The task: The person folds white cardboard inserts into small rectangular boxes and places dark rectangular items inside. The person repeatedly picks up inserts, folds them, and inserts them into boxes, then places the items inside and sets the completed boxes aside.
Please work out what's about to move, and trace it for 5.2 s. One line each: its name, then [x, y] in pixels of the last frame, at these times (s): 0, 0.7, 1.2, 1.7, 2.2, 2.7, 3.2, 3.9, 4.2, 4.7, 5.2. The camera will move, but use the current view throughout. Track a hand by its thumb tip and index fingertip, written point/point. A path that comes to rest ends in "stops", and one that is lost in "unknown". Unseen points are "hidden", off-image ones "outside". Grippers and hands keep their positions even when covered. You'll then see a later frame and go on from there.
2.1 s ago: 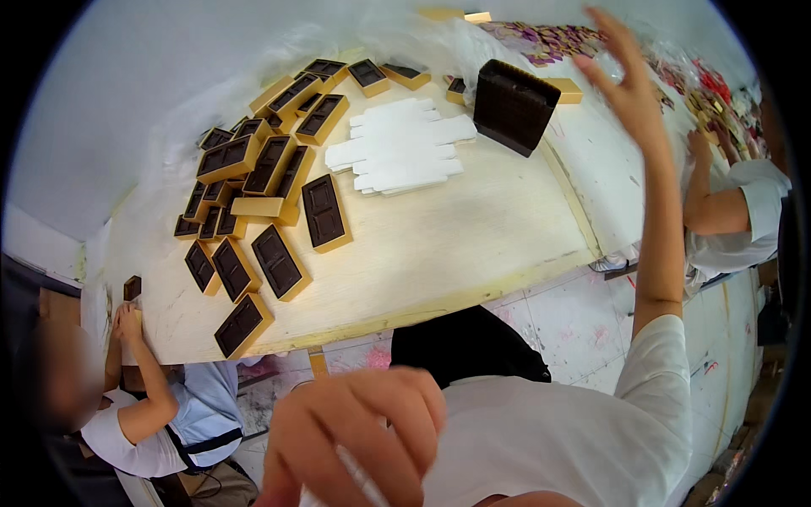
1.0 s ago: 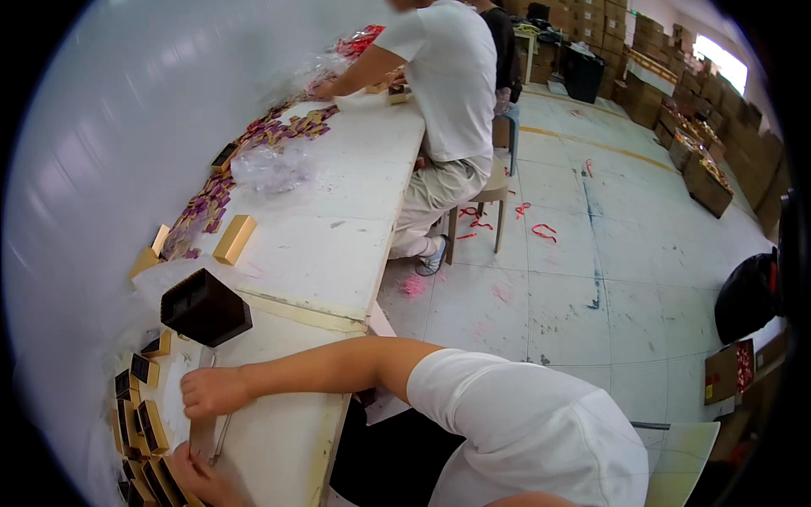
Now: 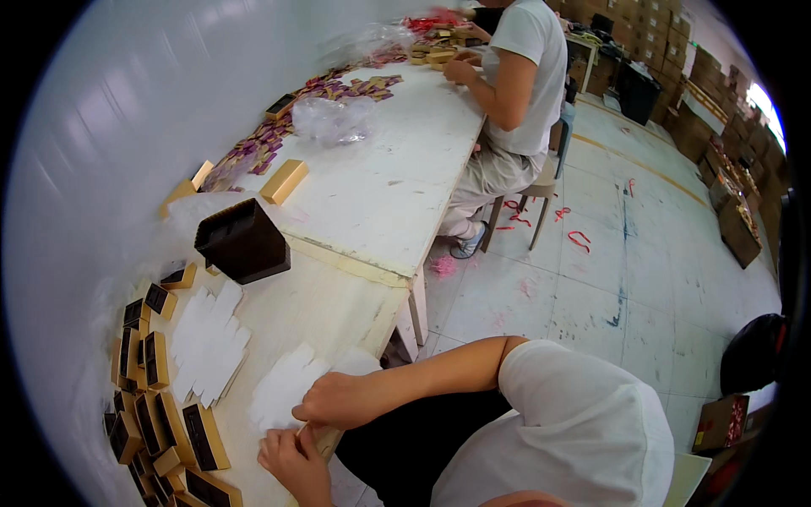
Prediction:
white and gold cardboard box blank: [304, 399] [313, 416] [310, 415] [297, 416] [311, 413] [308, 407] [300, 413] [282, 386] [281, 390] [278, 398] [273, 388]
left hand: [300, 432]/[287, 432] [290, 433]/[275, 409] [289, 429]/[276, 403] [281, 433]/[277, 409] [357, 449]/[329, 433] [340, 437]/[332, 438] [347, 453]/[323, 431] [311, 434]/[276, 431] [307, 440]/[277, 440] [299, 426]/[258, 422] [305, 421]/[264, 409]
right hand: [318, 431]/[324, 418] [374, 427]/[352, 419] [351, 448]/[340, 440] [342, 456]/[327, 448] [344, 447]/[337, 430] [354, 441]/[343, 437] [363, 443]/[333, 438] [302, 430]/[289, 424] [304, 437]/[294, 430] [290, 426]/[272, 414] [297, 431]/[293, 421]

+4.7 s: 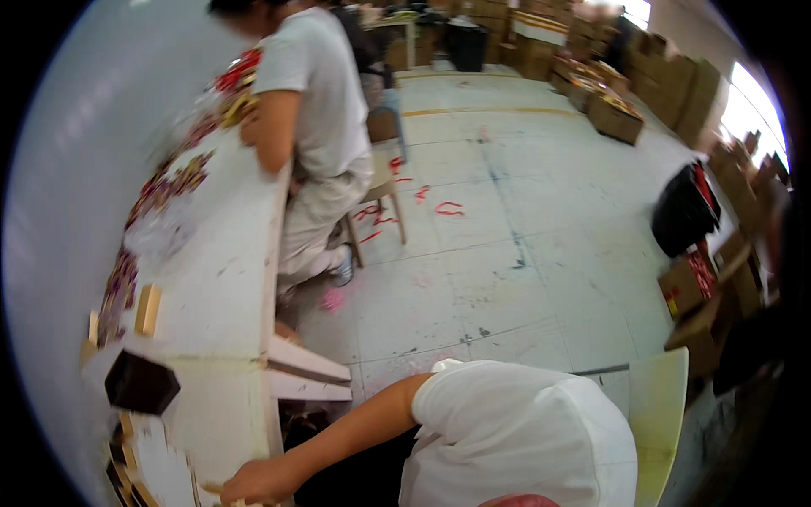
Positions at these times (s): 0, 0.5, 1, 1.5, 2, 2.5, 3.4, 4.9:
white and gold cardboard box blank: [228, 494] [221, 488] [238, 491] [256, 502] [241, 497] [255, 496] [239, 500] [252, 505]
left hand: outside [264, 502]/[231, 505] outside outside [284, 503]/[266, 506] [290, 500]/[285, 501] [275, 499]/[256, 503] outside
right hand: outside outside/[262, 504] [255, 487]/[251, 485] [276, 464]/[248, 483] [271, 485]/[260, 480] [297, 478]/[271, 497] [290, 497]/[278, 500] [226, 473]/[219, 464]

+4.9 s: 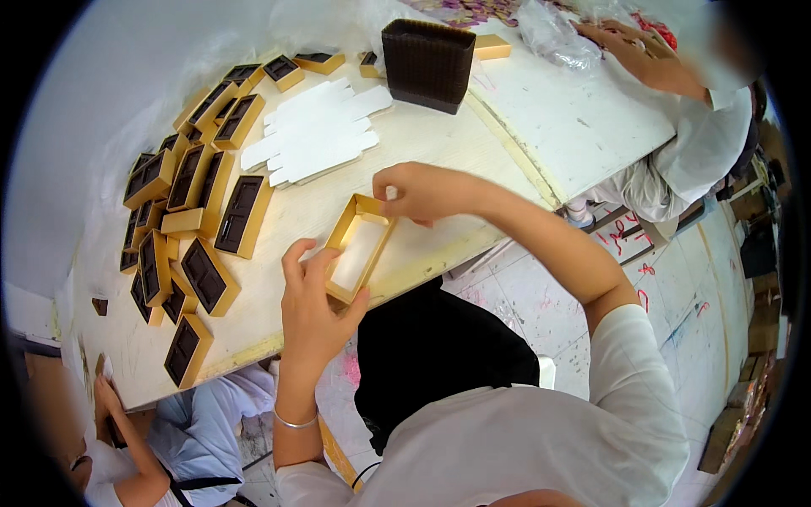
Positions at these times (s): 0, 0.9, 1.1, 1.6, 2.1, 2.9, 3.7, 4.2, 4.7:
white and gold cardboard box blank: [357, 248] [366, 255] [377, 260] [381, 270] [395, 252] [406, 241] [403, 246] [405, 246] hidden
dark brown plastic tray: hidden [433, 218] [407, 226] [379, 253] [397, 247] [407, 238] [402, 240] [403, 240] hidden
left hand: [360, 289]/[335, 258] [363, 290]/[326, 220] [366, 289]/[339, 218] [377, 291]/[360, 224] [401, 284]/[384, 220] [424, 264]/[395, 218] [428, 268]/[398, 214] [432, 275]/[388, 219] [219, 359]/[165, 330]
right hand: [385, 204]/[385, 188] [448, 165]/[428, 153] [417, 182]/[415, 191] [450, 245]/[409, 233] [455, 236]/[413, 233] [436, 246]/[404, 229] [421, 276]/[389, 239] [442, 255]/[416, 231] [375, 178]/[308, 127]

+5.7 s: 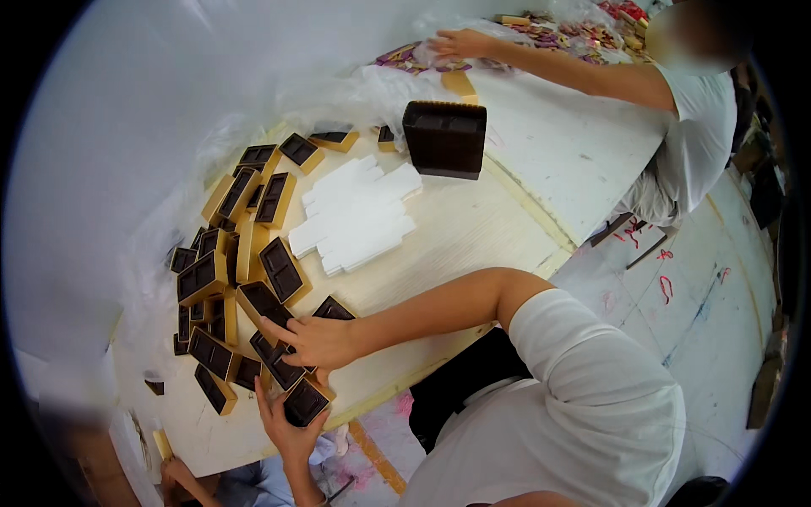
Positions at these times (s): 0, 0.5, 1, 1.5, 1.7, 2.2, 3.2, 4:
gold box with dark tray: [307, 401] [300, 358] hidden hidden hidden hidden hidden hidden
gold box with dark tray: [279, 357] [284, 314] [263, 277] hidden hidden hidden hidden hidden
gold box with dark tray: [214, 354] [246, 359] hidden hidden hidden hidden hidden hidden
gold box with dark tray: [215, 388] [215, 388] [217, 382] [173, 333] [173, 333] [173, 333] [177, 316] [247, 172]
left hand: [329, 412]/[287, 397] [323, 369]/[284, 347] [187, 372]/[180, 374] [280, 114]/[292, 108] [285, 59]/[284, 47] [273, 316]/[240, 302] [182, 303]/[173, 310] [468, 187]/[442, 144]
right hand: [329, 380]/[288, 356] [332, 341]/[299, 314] [277, 352]/[240, 355] [330, 65]/[326, 57] outside [403, 107]/[401, 100] [222, 239]/[207, 220] [418, 59]/[409, 36]

